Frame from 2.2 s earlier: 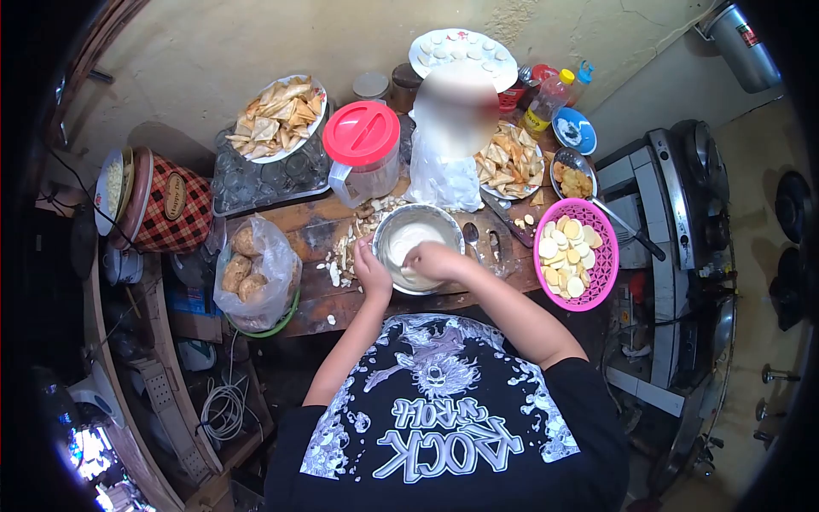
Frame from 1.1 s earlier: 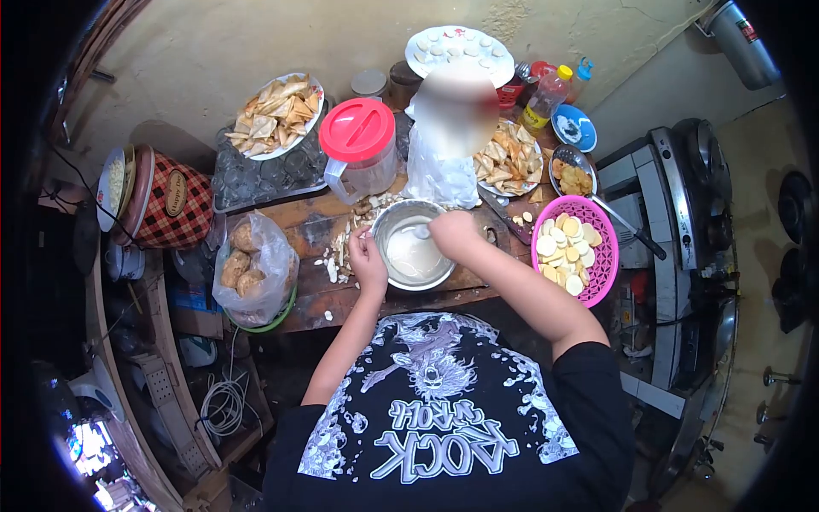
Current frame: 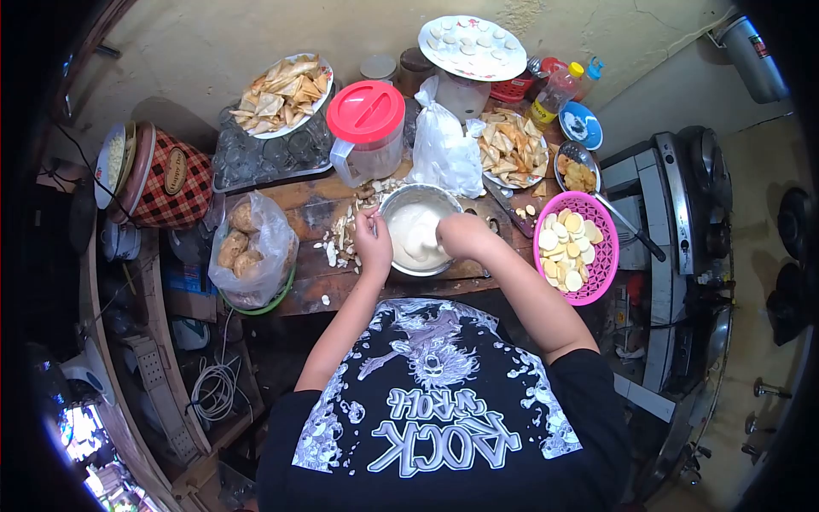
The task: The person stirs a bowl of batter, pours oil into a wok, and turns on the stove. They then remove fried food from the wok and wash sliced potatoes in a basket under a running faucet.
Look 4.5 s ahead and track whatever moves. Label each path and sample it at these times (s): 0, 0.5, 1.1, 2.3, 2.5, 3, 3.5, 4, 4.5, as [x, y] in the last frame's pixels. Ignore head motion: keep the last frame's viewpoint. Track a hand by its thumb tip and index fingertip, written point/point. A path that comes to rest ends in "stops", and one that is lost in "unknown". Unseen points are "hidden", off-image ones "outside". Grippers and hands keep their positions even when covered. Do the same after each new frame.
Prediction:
metal mixing spoon: [429, 244] [415, 221] [420, 231] hidden hidden hidden hidden hidden hidden
left hand: [377, 215]/[378, 213] [379, 215]/[382, 211] [370, 216]/[379, 212] [611, 382]/[616, 378] [570, 351]/[567, 348] [617, 325]/[613, 320] [664, 349]/[659, 350] [647, 349]/[643, 348] [661, 336]/[656, 334]
right hand: [448, 242]/[443, 241] [424, 227]/[423, 226] [442, 242]/[439, 236] [527, 442]/[522, 441] [547, 425]/[539, 426] [628, 413]/[620, 413] [691, 389]/[690, 388] [717, 372]/[718, 373] [718, 370]/[719, 372]

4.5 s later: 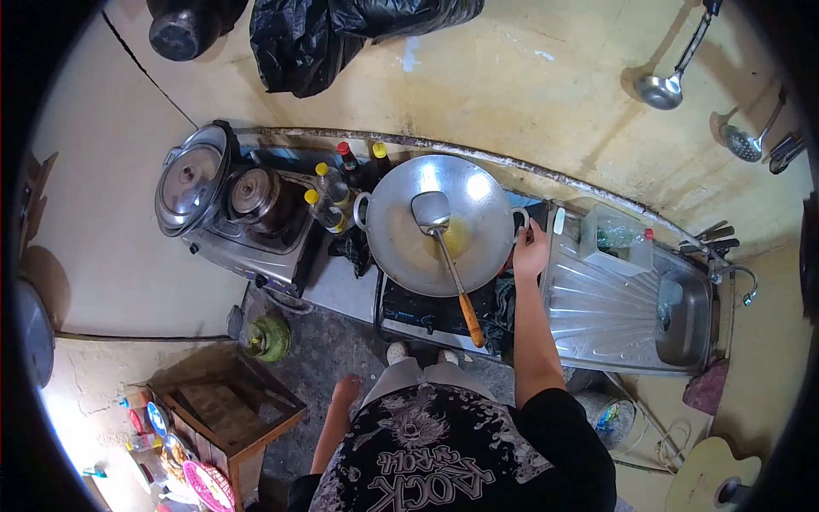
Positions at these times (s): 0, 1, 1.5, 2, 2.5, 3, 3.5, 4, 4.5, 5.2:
left hand: [359, 380]/[359, 379] [347, 375]/[346, 374] [342, 368]/[341, 367] [345, 377]/[343, 372] [333, 378]/[332, 376] [320, 379]/[319, 376] [324, 386]/[321, 382] [321, 391]/[320, 386] [319, 391]/[315, 388] [370, 218]/[360, 216]
right hand: [523, 230]/[532, 221] [524, 250]/[533, 242] [534, 245]/[543, 238] [483, 319]/[487, 323] [426, 334]/[435, 341] [427, 333]/[433, 336] [424, 340]/[426, 338] [414, 329]/[432, 330] [419, 330]/[443, 332] [482, 412]/[486, 419]

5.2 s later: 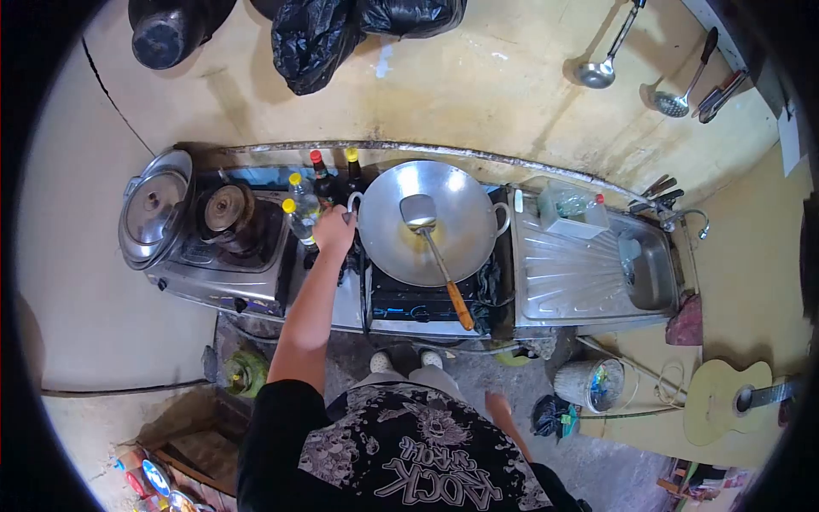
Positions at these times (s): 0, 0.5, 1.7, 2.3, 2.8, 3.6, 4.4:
white bowl: hidden hidden hidden hidden hidden outside [183, 508]
left hand: [354, 216]/[344, 216] [351, 216]/[344, 219] [313, 356]/[301, 349] outside outside outside outside/[186, 507]
right hand: [486, 392]/[490, 399] [487, 399]/[491, 402] [482, 430]/[483, 430] [415, 469]/[415, 473] outside outside/[194, 509] outside

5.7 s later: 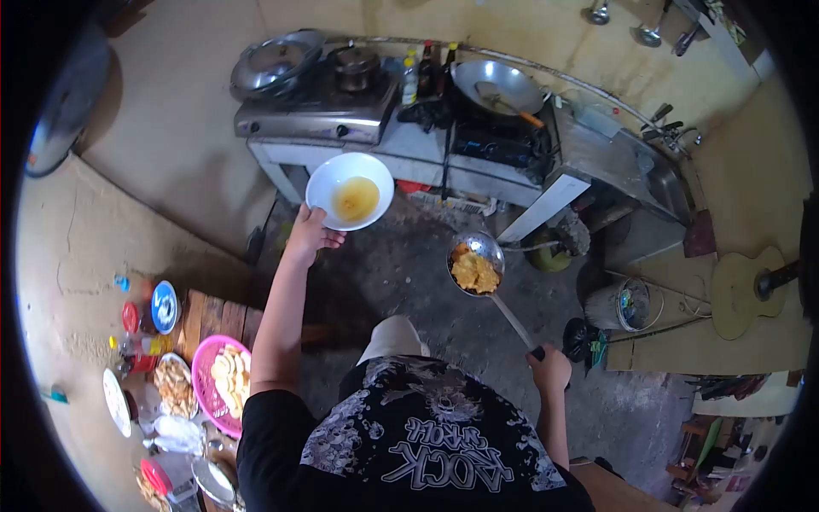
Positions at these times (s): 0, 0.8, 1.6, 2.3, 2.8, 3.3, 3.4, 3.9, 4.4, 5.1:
long-handled metal strainer with fritters: [476, 265] [556, 167] [571, 136] [564, 133] [563, 129] [560, 130] [560, 129] [566, 132] [572, 133] [578, 137]
white bowl: [349, 191] [485, 70] [519, 69] [530, 62] [537, 49] [526, 69] [525, 65] [530, 80] [522, 81] [492, 66]
left hand: [322, 207]/[323, 202] [471, 69]/[465, 68] [510, 70]/[506, 55] [515, 60]/[522, 45] [521, 47]/[528, 31] [511, 69]/[516, 53] [510, 65]/[514, 50] [519, 79]/[520, 66] [513, 78]/[506, 73] [478, 68]/[476, 68]
right hand: [529, 357]/[542, 356] [582, 231]/[591, 237] [613, 182]/[621, 186] [608, 176]/[615, 180] [605, 176]/[613, 180] [603, 172]/[611, 176] [603, 172]/[612, 176] [604, 177]/[614, 181] [610, 179]/[619, 184] [605, 190]/[615, 194]

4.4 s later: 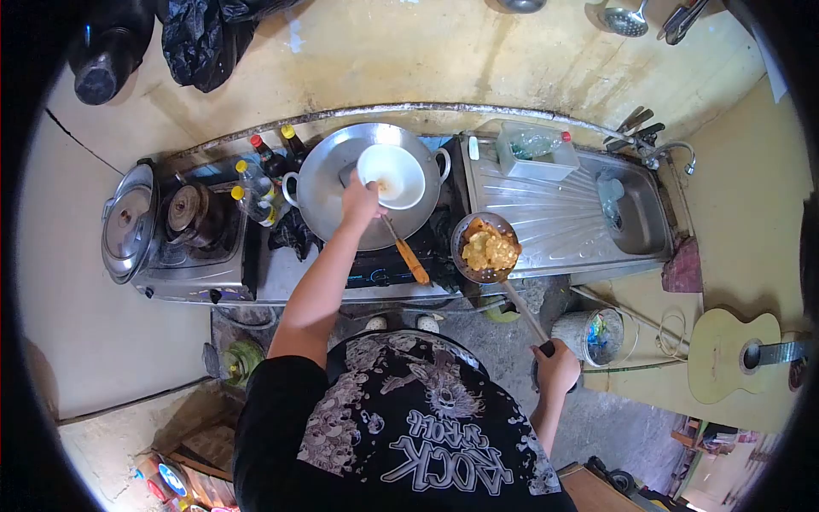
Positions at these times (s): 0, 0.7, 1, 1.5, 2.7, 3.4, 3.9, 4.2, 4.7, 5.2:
long-handled metal strainer with fritters: [486, 247] [494, 268] [481, 310] [417, 435] [185, 506] [185, 504] [191, 506] [200, 509] stops
white bowl: [392, 177] [328, 196] [288, 232] [188, 398] [190, 508] [198, 505] [204, 504] stops
left hand: [373, 183]/[363, 170] [300, 215]/[301, 208] [263, 263]/[268, 255] [190, 435]/[190, 421] outside outside/[198, 508] outside/[204, 507] outside/[211, 509] outside outside
right hand: [535, 350]/[551, 350] [519, 386]/[535, 389] [503, 425]/[520, 428] [485, 504]/[502, 500] outside outside/[198, 510] outside/[202, 511] outside/[202, 508] [214, 507]/[205, 499] outside/[194, 507]

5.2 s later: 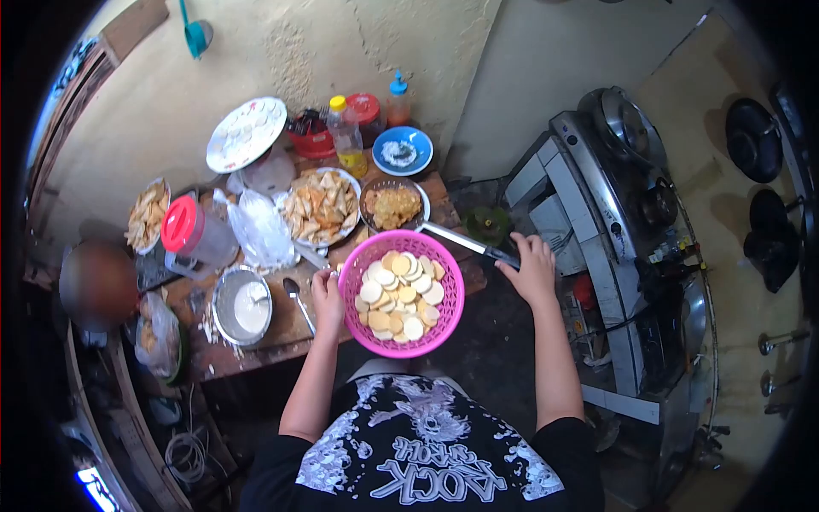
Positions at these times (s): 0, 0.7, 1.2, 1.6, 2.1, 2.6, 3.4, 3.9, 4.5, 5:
metal mixing spoon: [258, 300] [258, 300] [247, 299] [247, 327] [240, 311] [243, 328] [251, 296] [242, 317] [231, 306] [237, 295]
left hand: [331, 276]/[331, 271] [227, 335]/[223, 329] [214, 326]/[214, 319] [216, 327]/[214, 314] [218, 326]/[215, 312] stops
right hand: [503, 262]/[517, 236] [299, 339]/[295, 327] [246, 302]/[247, 298] [240, 324]/[244, 324] [237, 316]/[241, 316] [239, 328]/[241, 327] [252, 303]/[256, 302] [239, 319]/[242, 318] [229, 311]/[233, 309] [237, 294]/[240, 295]

